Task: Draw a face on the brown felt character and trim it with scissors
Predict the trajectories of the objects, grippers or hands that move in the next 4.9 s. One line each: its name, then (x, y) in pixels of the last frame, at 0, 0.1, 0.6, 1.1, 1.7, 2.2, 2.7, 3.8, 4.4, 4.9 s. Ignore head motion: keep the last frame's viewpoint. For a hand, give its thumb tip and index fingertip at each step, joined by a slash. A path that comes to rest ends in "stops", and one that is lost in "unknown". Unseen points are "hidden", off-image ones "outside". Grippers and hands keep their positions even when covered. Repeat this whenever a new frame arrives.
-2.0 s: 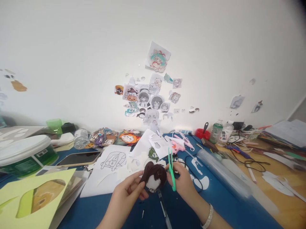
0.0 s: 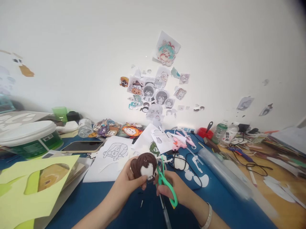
brown and white felt character: (144, 167) (143, 165) (146, 169) (145, 169) (146, 170) (147, 172) (146, 171) (143, 178) (144, 179) (140, 184)
green scissors: (164, 181) (161, 186) (160, 192) (158, 189) (158, 193) (158, 196) (158, 192) (161, 195) (163, 195) (158, 198)
left hand: (150, 173)/(142, 158) (148, 171)/(140, 155) (151, 176)/(143, 158) (149, 175)/(143, 162) (150, 178)/(144, 166) (149, 179)/(144, 166) (149, 178)/(144, 167) (151, 179)/(147, 169) (150, 178)/(148, 169) (148, 183)/(143, 183)
right hand: (156, 189)/(154, 187) (153, 197)/(154, 192) (149, 204)/(151, 196) (150, 203)/(155, 197) (151, 208)/(152, 198) (150, 210)/(146, 196) (149, 209)/(155, 201) (154, 209)/(151, 200) (154, 208)/(154, 199) (148, 214)/(156, 206)

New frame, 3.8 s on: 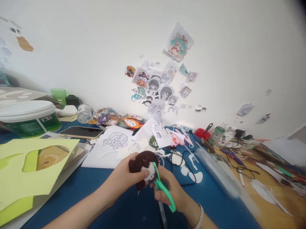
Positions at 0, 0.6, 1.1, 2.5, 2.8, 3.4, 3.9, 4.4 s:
brown and white felt character: (144, 168) (145, 169) (141, 174) (140, 177) (139, 177) (140, 179) (140, 181) (141, 178)
green scissors: (161, 186) (163, 186) (158, 188) (159, 193) (158, 192) (158, 194) (157, 192) (158, 191)
left hand: (152, 170)/(148, 160) (152, 168)/(149, 160) (149, 173)/(144, 173) (149, 169)/(142, 174) (150, 171)/(143, 174) (149, 173)/(142, 177) stops
right hand: (156, 197)/(150, 189) (156, 196)/(153, 189) (150, 201)/(154, 195) (153, 205)/(155, 201) (152, 207)/(156, 200) (147, 207)/(156, 202) (147, 206)/(155, 204) (144, 202)/(144, 190)

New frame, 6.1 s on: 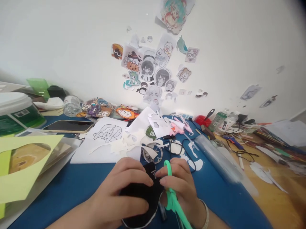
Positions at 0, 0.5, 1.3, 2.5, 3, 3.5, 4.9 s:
brown and white felt character: (142, 196) (145, 182) (138, 171) (138, 152) (146, 158) (153, 161) (146, 152)
green scissors: (173, 197) (167, 200) (156, 171) (165, 150) (165, 154) (168, 152) (165, 152)
left hand: (144, 197)/(150, 208) (141, 183)/(147, 186) (143, 169)/(145, 154) (146, 163)/(144, 151) (146, 169)/(146, 154) (151, 174)/(149, 168) (144, 159)/(147, 159)
right hand: (162, 188)/(162, 187) (159, 188)/(159, 186) (150, 180)/(154, 179) (163, 152)/(167, 141) (156, 157)/(156, 151) (162, 158)/(162, 155) (162, 156)/(170, 155)

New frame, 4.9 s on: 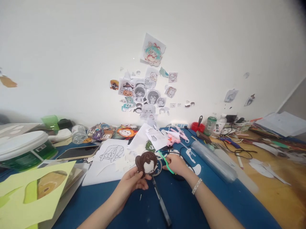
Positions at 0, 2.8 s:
brown and white felt character: (147, 163) (141, 179)
green scissors: (165, 162) (119, 202)
left hand: (145, 170)/(148, 170) (131, 180)/(133, 184)
right hand: (164, 167)/(170, 164) (141, 199)/(141, 191)

